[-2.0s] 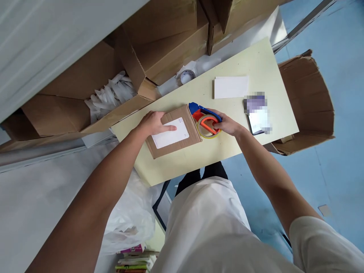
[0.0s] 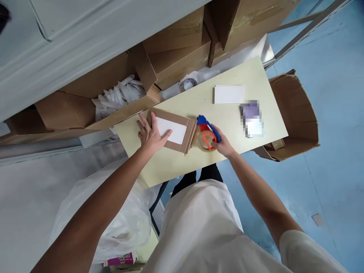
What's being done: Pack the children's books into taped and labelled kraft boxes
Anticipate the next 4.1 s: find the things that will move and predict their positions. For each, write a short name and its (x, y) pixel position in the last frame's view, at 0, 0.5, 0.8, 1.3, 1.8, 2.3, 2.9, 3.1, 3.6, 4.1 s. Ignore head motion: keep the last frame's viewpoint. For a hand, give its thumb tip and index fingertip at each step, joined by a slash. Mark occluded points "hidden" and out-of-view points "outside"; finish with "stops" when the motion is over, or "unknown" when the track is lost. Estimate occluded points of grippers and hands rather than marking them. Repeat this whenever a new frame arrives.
small kraft box: (172, 130) (167, 127) (167, 129) (167, 132) (166, 128) (166, 135) (169, 145) (169, 145) (169, 145) (176, 145)
blue and orange tape dispenser: (207, 133) (197, 119) (213, 145) (205, 122) (218, 130) (218, 135) hidden hidden outside outside
left hand: (170, 134)/(152, 112) (181, 136)/(178, 112) (181, 139)/(180, 116) (181, 143)/(182, 122) (184, 138)/(181, 116) (168, 143)/(162, 128) (169, 151)/(164, 137) (168, 154)/(161, 139) (171, 161)/(156, 150) (163, 162)/(158, 159)
right hand: (211, 144)/(210, 124) (205, 126)/(197, 109) (219, 148)/(209, 131) (203, 115)/(196, 119) (204, 117)/(200, 118) (238, 141)/(224, 125) unknown

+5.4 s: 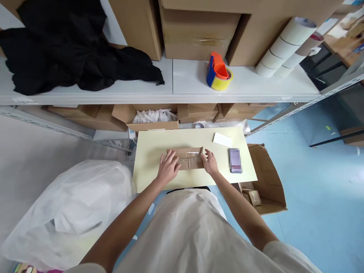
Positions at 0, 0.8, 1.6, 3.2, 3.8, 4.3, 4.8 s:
single white label: hidden hidden hidden hidden (207, 133) (202, 152) (187, 167)
left hand: (179, 164)/(179, 160) (207, 146)/(206, 142) (217, 143)/(215, 139) unknown
right hand: (203, 154)/(205, 150) (223, 150)/(216, 144) (225, 141)/(220, 142) (219, 136)/(217, 136) (217, 132)/(217, 125) (211, 148)/(213, 139) (190, 177)/(185, 172)

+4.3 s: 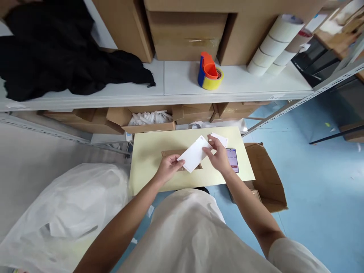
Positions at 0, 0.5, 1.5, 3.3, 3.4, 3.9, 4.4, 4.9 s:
single white label: (194, 153) (178, 168) (161, 170) (186, 153) (183, 152) (180, 159) (183, 166) (181, 165)
left hand: (186, 160)/(185, 160) (171, 179)/(174, 176) (168, 181)/(171, 183) (144, 120)/(142, 113) (151, 130)/(150, 123) (169, 168)/(171, 170) (168, 168)/(166, 170) (168, 165)/(168, 167)
right hand: (203, 149)/(205, 139) (181, 179)/(176, 174) (173, 186)/(168, 182) (194, 156)/(194, 159) (191, 156)/(191, 159) (178, 170)/(177, 166) (198, 160)/(198, 161) (193, 160)/(193, 164)

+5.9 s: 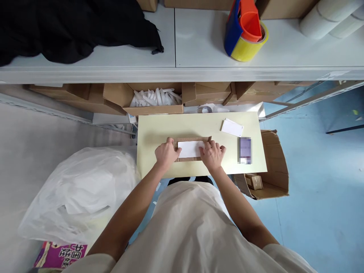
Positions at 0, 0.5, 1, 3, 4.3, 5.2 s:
small kraft box: (191, 149) (191, 149) (191, 149) (334, 204) hidden hidden
single white label: (191, 149) (192, 148) (192, 149) (320, 199) hidden hidden
left hand: (179, 149)/(173, 143) (189, 159)/(190, 144) (186, 167)/(189, 151) (316, 189)/(306, 176) (117, 248)/(113, 234) outside
right hand: (203, 147)/(205, 142) (193, 159)/(197, 143) (196, 166)/(198, 151) (320, 220)/(330, 219) (139, 221)/(137, 219) outside

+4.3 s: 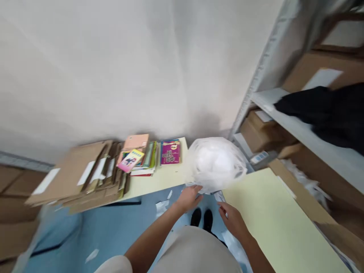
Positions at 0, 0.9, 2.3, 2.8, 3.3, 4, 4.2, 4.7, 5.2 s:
small pink and yellow children's book: (131, 160) (124, 160) (180, 184) (278, 251) (317, 270) outside outside outside outside
left hand: (201, 198)/(203, 189) (119, 169)/(119, 163) (172, 185)/(175, 188) (250, 228)/(248, 220) (278, 247)/(272, 244) (303, 265)/(299, 264) (306, 244)/(301, 248) outside/(305, 263) outside/(301, 270)
right hand: (218, 209)/(213, 204) (142, 171)/(147, 161) (201, 183)/(202, 180) (301, 265)/(294, 255) outside outside outside outside outside

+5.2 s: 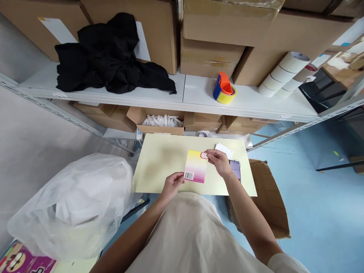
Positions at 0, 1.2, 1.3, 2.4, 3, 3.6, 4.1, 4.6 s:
small pink and yellow children's book: (196, 166) (185, 161) (186, 162) (154, 147) (152, 143) stops
left hand: (186, 177)/(186, 175) (178, 171)/(179, 169) (177, 172)/(179, 170) (148, 152)/(151, 151) (146, 150)/(148, 148) (163, 151)/(163, 147) (221, 92)/(210, 88) (226, 101)/(221, 98)
right hand: (208, 154)/(207, 152) (196, 160)/(197, 152) (195, 165)/(196, 156) (160, 153)/(161, 151) (158, 149)/(158, 147) (173, 152)/(173, 151) (232, 91)/(237, 91) unknown

